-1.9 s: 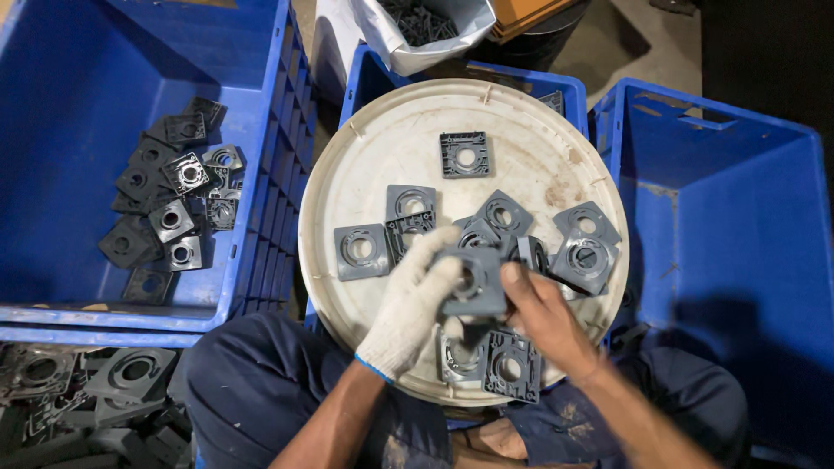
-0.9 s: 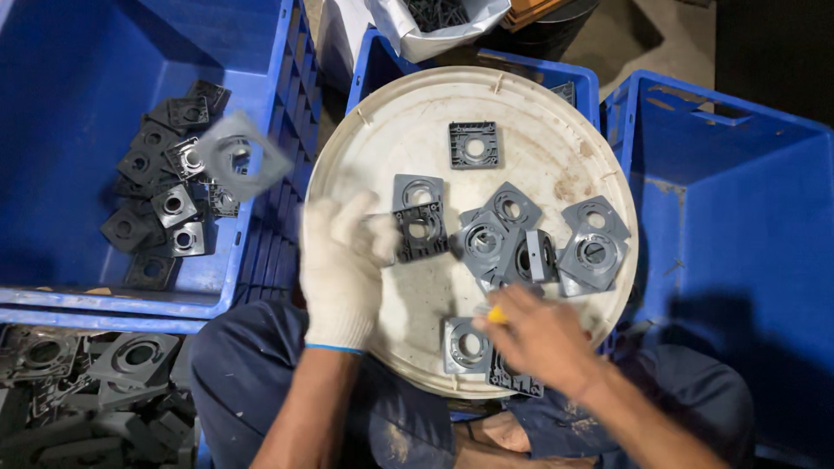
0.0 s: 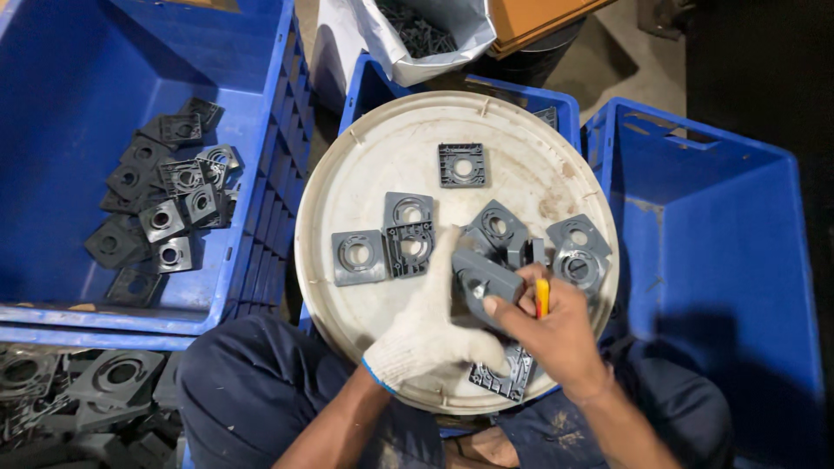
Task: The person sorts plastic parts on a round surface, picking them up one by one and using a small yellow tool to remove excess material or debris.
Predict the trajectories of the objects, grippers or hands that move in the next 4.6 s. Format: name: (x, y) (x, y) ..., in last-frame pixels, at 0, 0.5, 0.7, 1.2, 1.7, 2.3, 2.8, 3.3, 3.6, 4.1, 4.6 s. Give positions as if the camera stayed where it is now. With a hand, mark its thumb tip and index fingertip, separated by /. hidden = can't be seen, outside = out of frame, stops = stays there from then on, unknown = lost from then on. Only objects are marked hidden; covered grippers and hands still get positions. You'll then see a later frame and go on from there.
yellow utility knife: (542, 297) (535, 284) (540, 297) (549, 314) (546, 308) (543, 320) (535, 285) (511, 331) (543, 347) (509, 345) (527, 343)
gray square plastic part: (486, 289) (476, 295) (484, 294) (495, 309) (487, 298) (499, 286) (473, 290) (485, 304) (485, 304) (487, 303) (486, 297)
left hand: (504, 363)/(450, 230) (507, 354)/(477, 238) (497, 349)/(484, 245) (494, 354)/(495, 268) (493, 345)/(486, 259) (489, 306)/(466, 236) (499, 344)/(487, 247) (512, 376)/(498, 262) (511, 375)/(496, 260) (509, 383)/(506, 264) (474, 279)/(477, 250)
right hand: (490, 305)/(504, 300) (512, 289)/(517, 261) (482, 328)/(510, 276) (479, 333)/(525, 310) (483, 325)/(523, 302) (508, 317)/(516, 300) (534, 287)/(524, 280) (526, 337)/(500, 328) (522, 361)/(504, 339) (510, 349)/(506, 343) (519, 277)/(495, 301)

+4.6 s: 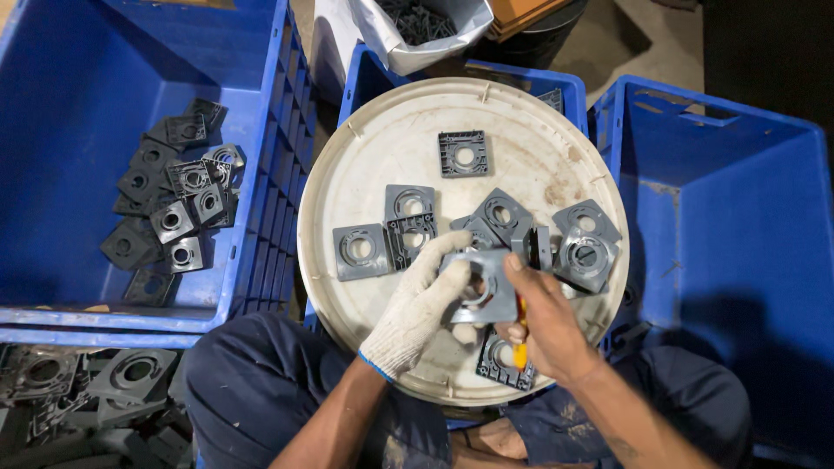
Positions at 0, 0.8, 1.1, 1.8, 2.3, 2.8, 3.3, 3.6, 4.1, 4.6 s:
yellow utility knife: (521, 332) (546, 305) (561, 326) (544, 270) (501, 338) (532, 291) (530, 278) (500, 336) (532, 302) (532, 290)
gray square plastic part: (478, 287) (457, 280) (220, 170) (204, 152) stops
gray square plastic part: (508, 358) (508, 358) (508, 358) (466, 280) (477, 292) (486, 297) (485, 301) (476, 294) (488, 283) (481, 287)
left hand: (465, 269)/(468, 239) (408, 238)/(429, 230) (371, 224)/(378, 214) (495, 335)/(481, 244) (502, 364)/(486, 252) (510, 374)/(494, 257) (512, 377)/(499, 260) (500, 371)/(485, 251) (509, 336)/(472, 223) (499, 331)/(484, 245)
right hand: (512, 265)/(488, 291) (480, 322)/(518, 311) (524, 329)/(556, 328) (539, 273)/(533, 253) (507, 346)/(498, 328) (540, 297)/(529, 284) (530, 278)/(525, 272) (492, 336)/(490, 321) (495, 282)/(501, 294) (475, 332)/(516, 284)

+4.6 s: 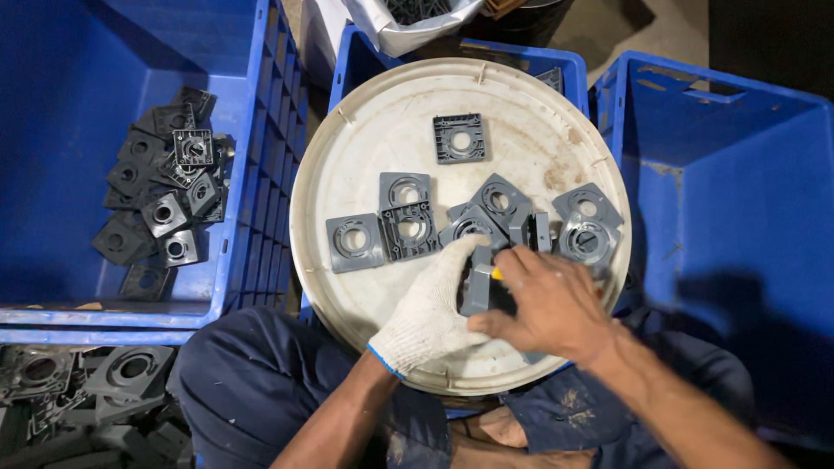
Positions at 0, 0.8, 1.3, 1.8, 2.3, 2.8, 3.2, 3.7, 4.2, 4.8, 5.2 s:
yellow utility knife: (528, 281) (532, 290) (528, 282) (532, 302) (529, 269) (530, 278) (520, 283) (430, 217) (535, 258) (527, 287) (523, 280)
gray square plastic part: (476, 280) (478, 287) (471, 281) (473, 275) (490, 325) (448, 267) (435, 256) (150, 179) stops
gray square plastic part: (409, 231) (409, 231) (409, 231) (409, 231) (409, 231) (409, 231) (409, 231) (403, 234) (444, 255) (467, 274) (461, 274)
left hand: (494, 324)/(479, 237) (483, 315)/(475, 244) (488, 318)/(468, 236) (481, 314)/(462, 235) (477, 285)/(491, 258) (431, 247)/(433, 226) (403, 229)/(412, 220) (361, 211)/(330, 182) (460, 296)/(465, 231) (476, 308)/(468, 236) (476, 308)/(460, 234)
right hand: (470, 325)/(511, 275) (467, 322)/(514, 294) (454, 316)/(504, 277) (465, 309)/(506, 304) (495, 281)/(498, 267) (453, 309)/(502, 271) (461, 289)/(488, 276) (419, 225)/(422, 199) (489, 272)/(509, 225) (449, 309)/(500, 282) (447, 304)/(498, 278)

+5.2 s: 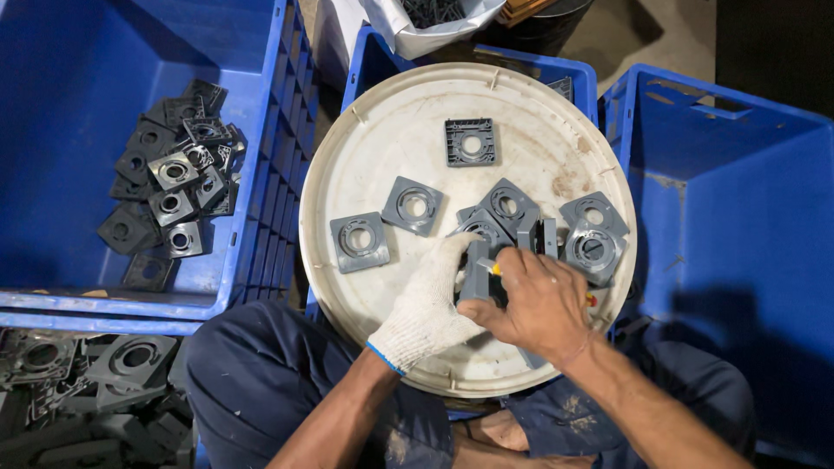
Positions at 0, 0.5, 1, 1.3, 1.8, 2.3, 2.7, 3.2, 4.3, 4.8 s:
yellow utility knife: (536, 283) (533, 287) (538, 253) (504, 258) (500, 293) (496, 318) (526, 317) (540, 282) (398, 234) (528, 286)
gray square plastic part: (474, 275) (487, 271) (474, 262) (475, 279) (477, 279) (478, 277) (486, 281) (459, 287) (218, 196) (218, 196)
gray square plastic part: (360, 241) (360, 241) (360, 241) (360, 241) (360, 241) (360, 241) (360, 241) (360, 241) (361, 246) (482, 269)
left hand: (487, 309)/(473, 234) (505, 328)/(465, 218) (497, 310)/(481, 221) (509, 332)/(485, 243) (505, 349)/(482, 235) (503, 355)/(491, 236) (476, 270)/(475, 227) (448, 250)/(458, 248) (301, 207)/(283, 189) (497, 317)/(476, 223)
right hand: (459, 304)/(510, 280) (486, 286)/(494, 285) (538, 256)/(528, 245) (509, 259)/(506, 257) (517, 301)/(495, 291) (500, 315)/(496, 310) (511, 272)/(492, 284) (487, 314)/(513, 269) (367, 236)/(370, 224) (489, 263)/(494, 267)

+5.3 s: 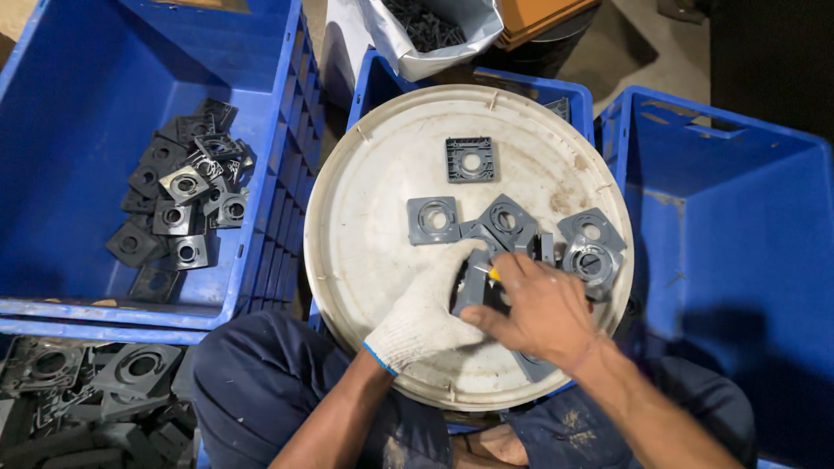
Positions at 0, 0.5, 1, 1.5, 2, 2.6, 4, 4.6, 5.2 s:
yellow utility knife: (524, 283) (529, 288) (525, 305) (514, 334) (504, 269) (513, 300) (502, 333) (520, 270) (548, 302)
gray square plastic part: (470, 284) (466, 279) (469, 275) (471, 278) (468, 292) (476, 301) (470, 292) (459, 283) (459, 293)
left hand: (484, 328)/(481, 243) (479, 316)/(468, 242) (483, 309)/(467, 239) (452, 262)/(486, 257) (502, 351)/(485, 249) (502, 373)/(493, 258) (498, 375)/(491, 259) (447, 255)/(455, 245) (452, 265)/(466, 262)
right hand: (466, 311)/(502, 266) (455, 308)/(503, 285) (458, 299)/(498, 302) (492, 342)/(491, 295) (505, 272)/(503, 268) (518, 303)/(515, 295) (506, 331)/(501, 320) (509, 278)/(505, 273) (477, 335)/(514, 300)

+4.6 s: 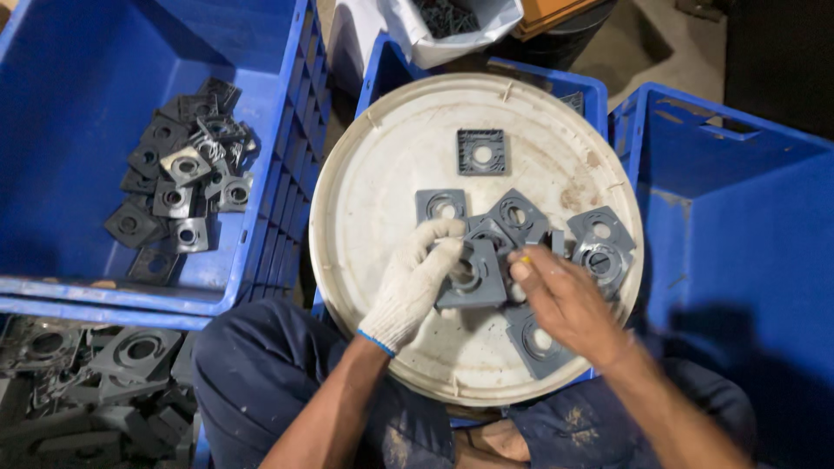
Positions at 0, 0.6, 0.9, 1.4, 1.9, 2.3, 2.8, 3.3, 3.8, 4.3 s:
yellow utility knife: (526, 262) (554, 295) (542, 217) (454, 203) (522, 246) (533, 279) (534, 280) (524, 292) (525, 256) (509, 288)
gray square plastic part: (469, 274) (470, 284) (288, 149) (147, 116) stops
gray square plastic part: (442, 211) (442, 211) (442, 211) (444, 223) (453, 256) (477, 273) (476, 270) (481, 264) (462, 262) (480, 279)
left hand: (453, 245)/(461, 234) (458, 255)/(471, 253) (287, 199)/(333, 173) (436, 273)/(426, 195) (493, 304)/(463, 209) (485, 317)/(476, 233) (486, 314)/(479, 230) (492, 310)/(470, 220) (488, 313)/(472, 216) (507, 347)/(489, 240)
right hand: (515, 269)/(511, 264) (481, 327)/(519, 292) (514, 217)/(534, 219) (447, 220)/(459, 198) (516, 251)/(518, 236) (458, 308)/(503, 270) (458, 302)/(504, 269) (482, 289)/(498, 289) (531, 263)/(518, 249) (515, 297)/(511, 285)

